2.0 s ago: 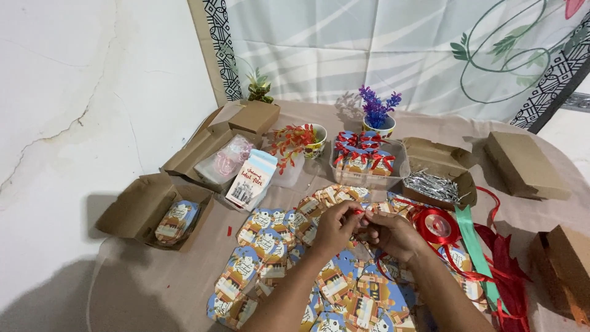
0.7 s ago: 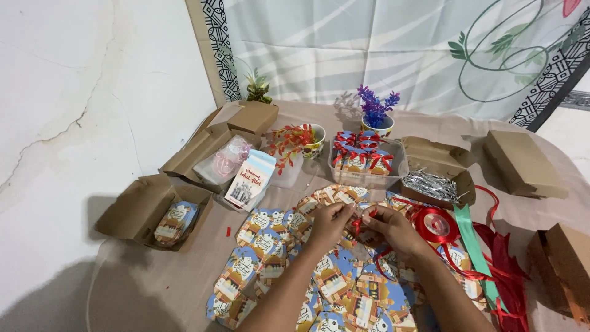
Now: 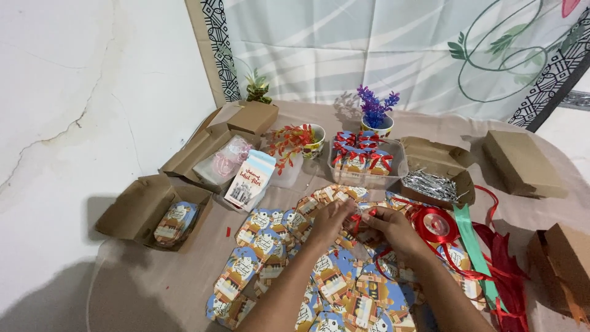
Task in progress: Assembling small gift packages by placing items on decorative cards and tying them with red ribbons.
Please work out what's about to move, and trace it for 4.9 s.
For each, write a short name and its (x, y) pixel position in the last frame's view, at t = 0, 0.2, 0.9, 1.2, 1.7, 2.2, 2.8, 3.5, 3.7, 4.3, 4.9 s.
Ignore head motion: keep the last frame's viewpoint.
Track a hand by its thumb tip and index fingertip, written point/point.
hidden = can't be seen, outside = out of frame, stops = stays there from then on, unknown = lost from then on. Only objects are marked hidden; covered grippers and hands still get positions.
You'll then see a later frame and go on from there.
small red ribbon bow with silver twist tie: (358, 219) (362, 212) (360, 211) (350, 211) (355, 207) (354, 213) (355, 216) stops
left hand: (351, 200)/(352, 214) (365, 218)/(359, 221) (357, 208)/(354, 215) (350, 205)/(350, 208) (354, 203)/(351, 206) (361, 210)/(355, 210) (363, 216)/(356, 214) (367, 222)/(359, 213) (359, 213)/(358, 213) (356, 204)/(358, 215) (356, 203)/(361, 211)
right hand: (361, 217)/(359, 221) (363, 213)/(361, 220) (370, 204)/(370, 205) (354, 216)/(353, 210) (373, 206)/(370, 199) (359, 212)/(359, 210) (363, 213)/(360, 217) (365, 210)/(364, 215) (368, 206)/(366, 212) (360, 209)/(360, 216) (353, 217)/(356, 226)

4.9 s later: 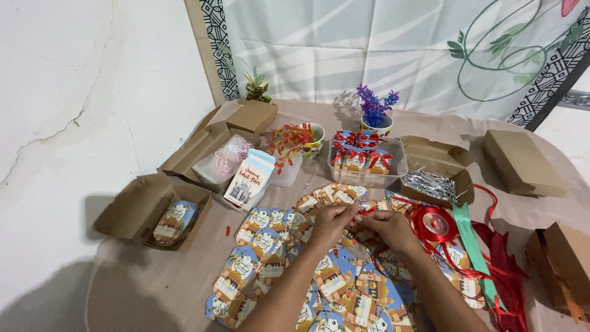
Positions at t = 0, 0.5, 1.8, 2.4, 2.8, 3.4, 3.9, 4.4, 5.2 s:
left hand: (356, 202)/(361, 209) (357, 204)/(359, 214) (363, 216)/(359, 215) (362, 217)/(359, 217) (360, 210)/(356, 211) (357, 210)/(355, 213) (358, 209)/(355, 213) (364, 217)/(359, 220) (367, 224)/(362, 221)
right hand: (353, 216)/(356, 225) (356, 218)/(356, 227) (360, 212)/(360, 210) (362, 211)/(359, 217) (358, 217)/(360, 219) (357, 217)/(356, 217) (357, 216)/(358, 218) (361, 208)/(360, 203) (367, 207)/(364, 213)

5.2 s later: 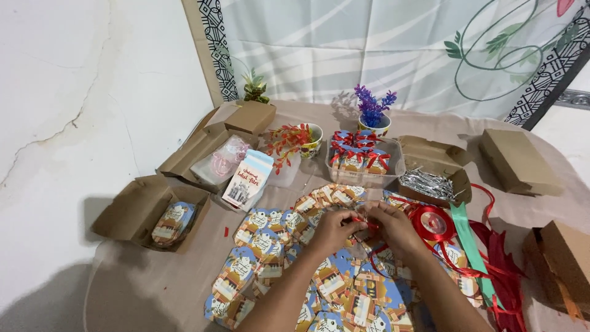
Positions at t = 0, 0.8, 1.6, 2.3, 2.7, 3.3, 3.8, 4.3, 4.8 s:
small red ribbon bow with silver twist tie: (362, 221) (364, 223) (361, 208) (369, 204) (377, 198) stops
left hand: (365, 224)/(361, 221) (365, 226)/(366, 225) (358, 214)/(358, 212) (353, 205)/(353, 205) (354, 220)/(343, 206) (343, 219)/(335, 207) (328, 210)/(318, 192) (336, 211)/(324, 194) (341, 221)/(318, 200)
right hand: (365, 208)/(362, 213) (366, 210)/(365, 216) (365, 205)/(364, 209) (373, 201)/(373, 206) (380, 196)/(378, 199) (382, 197)/(381, 201) (382, 199)/(381, 200) (380, 198)/(380, 200) (378, 198)/(376, 200)

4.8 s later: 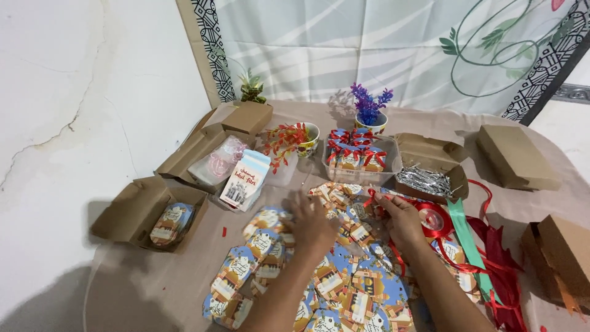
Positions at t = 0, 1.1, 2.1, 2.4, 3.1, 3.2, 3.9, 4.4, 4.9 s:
small red ribbon bow with silver twist tie: (372, 196) (372, 197) (356, 201) (357, 201) (356, 204) stops
blue and brown decorative card: hidden (305, 211) (350, 192) (354, 194) (356, 198) stops
left hand: (338, 219)/(316, 199) (306, 219)/(301, 204) (344, 194)/(343, 186) (345, 197)/(345, 188) (350, 204)/(351, 190) stops
right hand: (375, 195)/(374, 197) (376, 195)/(375, 198) (360, 201)/(360, 198) (362, 201)/(362, 200) (355, 205)/(356, 201) (355, 205)/(356, 201) (364, 204)/(364, 204) (356, 207)/(356, 205) (360, 211)/(359, 209)

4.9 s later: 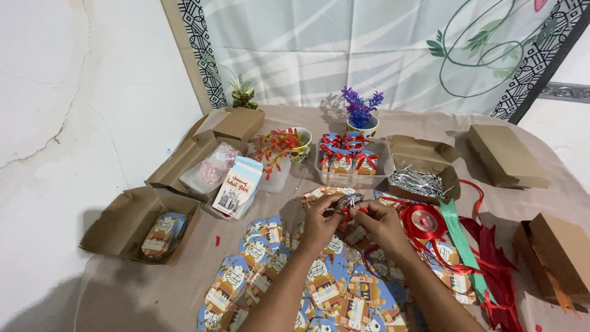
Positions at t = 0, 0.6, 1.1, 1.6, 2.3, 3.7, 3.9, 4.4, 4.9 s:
right hand: (352, 216)/(351, 214) (356, 212)/(355, 212) (353, 213)/(354, 212) (358, 207)/(357, 210) (355, 203)/(353, 204) (356, 203)/(359, 204) (361, 203)/(368, 192) (362, 205)/(361, 199) (361, 205)/(363, 201)

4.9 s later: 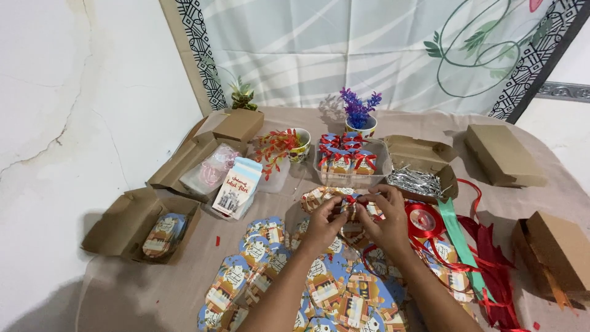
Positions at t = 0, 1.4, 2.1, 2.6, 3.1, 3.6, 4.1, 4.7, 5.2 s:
right hand: (359, 205)/(361, 200) (351, 206)/(354, 199) (351, 206)/(354, 202) (351, 206)/(353, 203) (354, 205)/(354, 203) (353, 207)/(352, 207) (351, 209)/(352, 208) (350, 208)/(353, 202) (352, 212)/(352, 207)

